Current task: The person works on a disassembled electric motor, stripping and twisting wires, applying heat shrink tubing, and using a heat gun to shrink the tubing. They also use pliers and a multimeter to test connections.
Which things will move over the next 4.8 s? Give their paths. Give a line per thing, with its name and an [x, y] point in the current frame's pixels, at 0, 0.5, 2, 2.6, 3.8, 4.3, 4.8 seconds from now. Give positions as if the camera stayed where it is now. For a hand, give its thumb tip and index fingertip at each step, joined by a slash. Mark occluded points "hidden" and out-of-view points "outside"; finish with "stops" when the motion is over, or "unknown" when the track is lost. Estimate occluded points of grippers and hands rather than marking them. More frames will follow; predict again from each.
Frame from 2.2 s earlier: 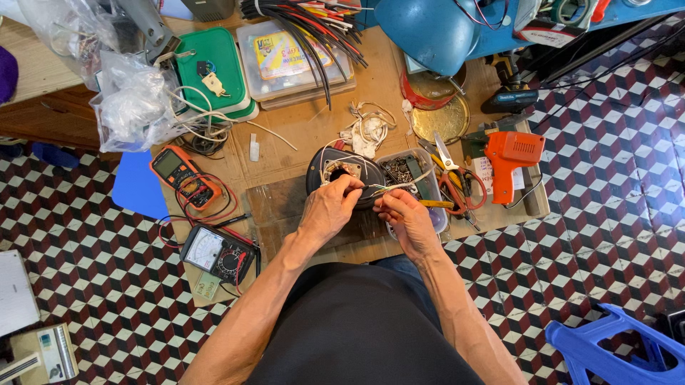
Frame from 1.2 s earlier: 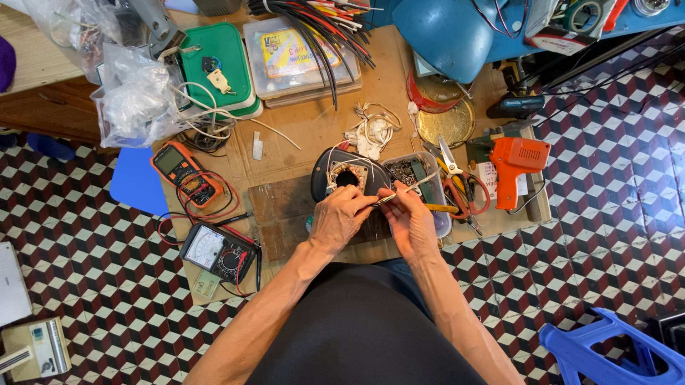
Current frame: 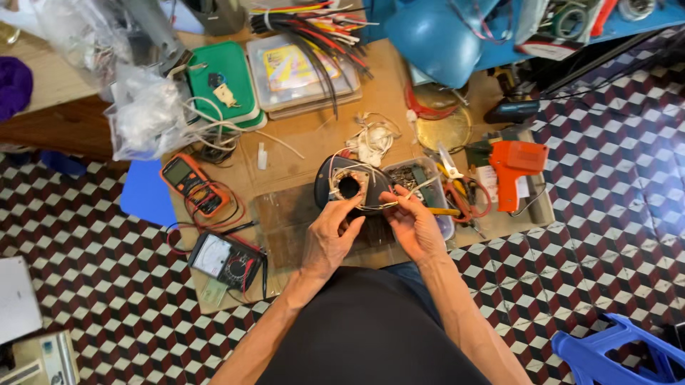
left hand: [356, 220]/[353, 199] [338, 208]/[344, 209] [349, 207]/[349, 200] [363, 225]/[359, 219] [384, 204]/[386, 203] stops
right hand: [402, 198]/[396, 187] [404, 200]/[399, 190] [397, 196]/[391, 193] [397, 204]/[391, 198] [412, 196]/[411, 196] stops

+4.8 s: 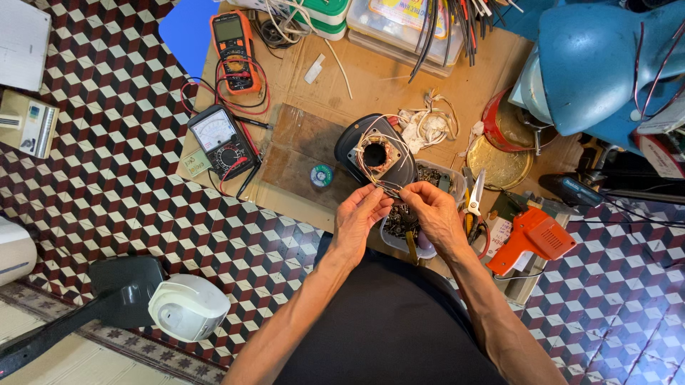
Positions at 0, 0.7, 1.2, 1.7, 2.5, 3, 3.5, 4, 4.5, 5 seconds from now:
motor lead wire bundle: [391, 187] [397, 190] [399, 192] [398, 192] [398, 194] stops
left hand: [376, 191]/[382, 188] [388, 194]/[390, 196] [392, 199]/[396, 194] [388, 195]/[390, 195] [374, 190]/[378, 189] [382, 196]/[382, 196] [384, 198]/[387, 198] [390, 201]/[392, 200] [382, 200]/[379, 199] [381, 194]/[382, 196]
right hand: [406, 193]/[402, 195] [412, 199]/[409, 186] [411, 203]/[410, 186] [412, 200]/[413, 184] [414, 202]/[413, 187] [414, 205]/[413, 191] stops

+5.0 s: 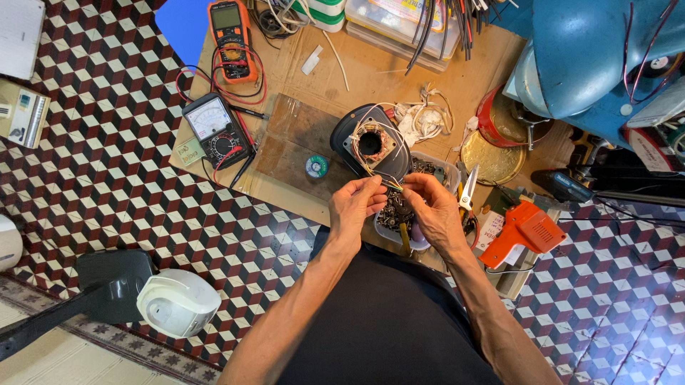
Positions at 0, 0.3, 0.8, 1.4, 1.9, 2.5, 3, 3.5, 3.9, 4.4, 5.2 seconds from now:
motor lead wire bundle: [393, 183] [393, 183] [391, 185] [376, 176] [377, 177] [386, 181] stops
right hand: [406, 194]/[406, 182] [405, 191]/[407, 180] [403, 193]/[403, 181] [380, 183]/[383, 175] [389, 186]/[390, 178] [395, 189]/[398, 173] [397, 191]/[402, 172] [397, 189]/[404, 169] [399, 186]/[406, 166] [401, 193]/[406, 168] [401, 193]/[405, 170]

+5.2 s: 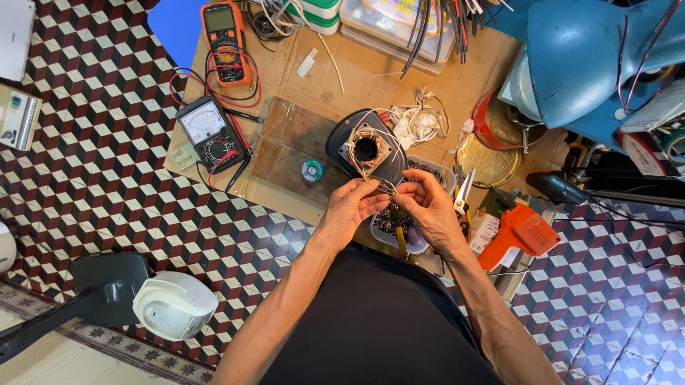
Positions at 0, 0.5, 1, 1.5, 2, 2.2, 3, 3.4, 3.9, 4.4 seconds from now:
motor lead wire bundle: [387, 186] [387, 186] [375, 180] [375, 180] [380, 183] [380, 185] [389, 185] [389, 187] stops
left hand: [371, 181]/[377, 182] [370, 181]/[375, 182] [370, 182]/[373, 184] [369, 181]/[373, 183] [370, 181]/[373, 183] [370, 180]/[373, 184] [377, 184]/[384, 185] [377, 183]/[382, 186] [377, 183]/[382, 185] [320, 190]/[326, 195]
right hand: [398, 198]/[403, 175] [402, 191]/[400, 181] [382, 176]/[385, 181] [385, 180]/[384, 185] [393, 185]/[390, 193] [391, 188]/[391, 193] [405, 194]/[399, 188] [404, 196]/[398, 188] [403, 196]/[397, 187] [461, 192]/[453, 185]

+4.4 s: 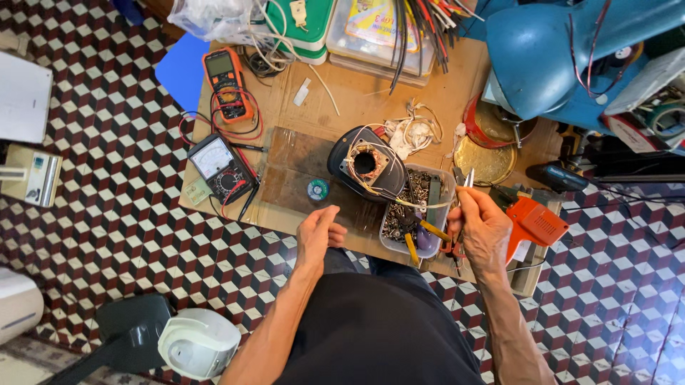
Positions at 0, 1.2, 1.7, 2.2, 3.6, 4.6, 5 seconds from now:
small pale green box with handwriting: [196, 191] [196, 191] [196, 191] [196, 191] [196, 191] [195, 191] [253, 232]
left hand: [332, 209]/[338, 213] [304, 202]/[307, 190] [355, 254]/[354, 243] [402, 254]/[402, 273] [205, 244]/[195, 236] [186, 200]/[170, 196] [219, 242]/[225, 209]
right hand: [465, 196]/[457, 190] [428, 285]/[434, 273] [447, 275]/[447, 270] [516, 257]/[505, 290] [272, 265]/[285, 230] [271, 254]/[283, 238] [261, 222]/[267, 215]

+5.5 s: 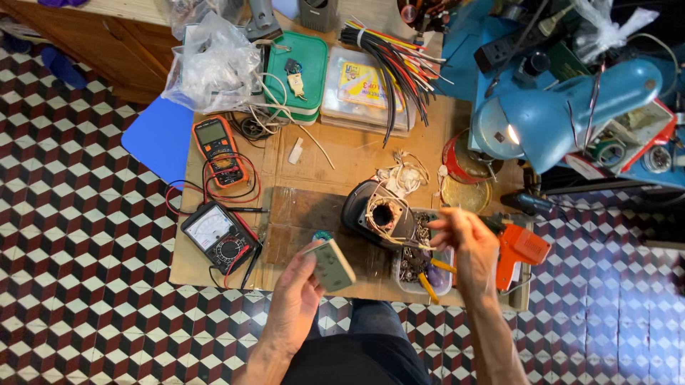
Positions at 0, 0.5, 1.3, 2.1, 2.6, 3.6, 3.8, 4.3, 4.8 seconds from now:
motor lead wire bundle: [407, 243] [407, 243] [407, 243] [407, 243] [407, 243] [377, 247] stops
small pale green box with handwriting: [333, 266] outside outside outside [246, 287] [267, 247] stops
red lighter: hidden hidden [432, 176] [367, 333] [393, 330] [374, 284] [367, 284] [359, 270] [360, 273]
left hand: [307, 257]/[321, 244] [210, 373]/[216, 356] outside outside [237, 282]/[244, 280] [373, 256]/[374, 242] [375, 256]/[374, 249] stops
right hand: [459, 215]/[443, 213] [369, 187]/[360, 178] [404, 206]/[388, 185] [335, 346]/[325, 343] [381, 325]/[368, 324] [396, 264]/[378, 279] [391, 266]/[373, 278] [385, 261]/[370, 264] [387, 264]/[372, 263]

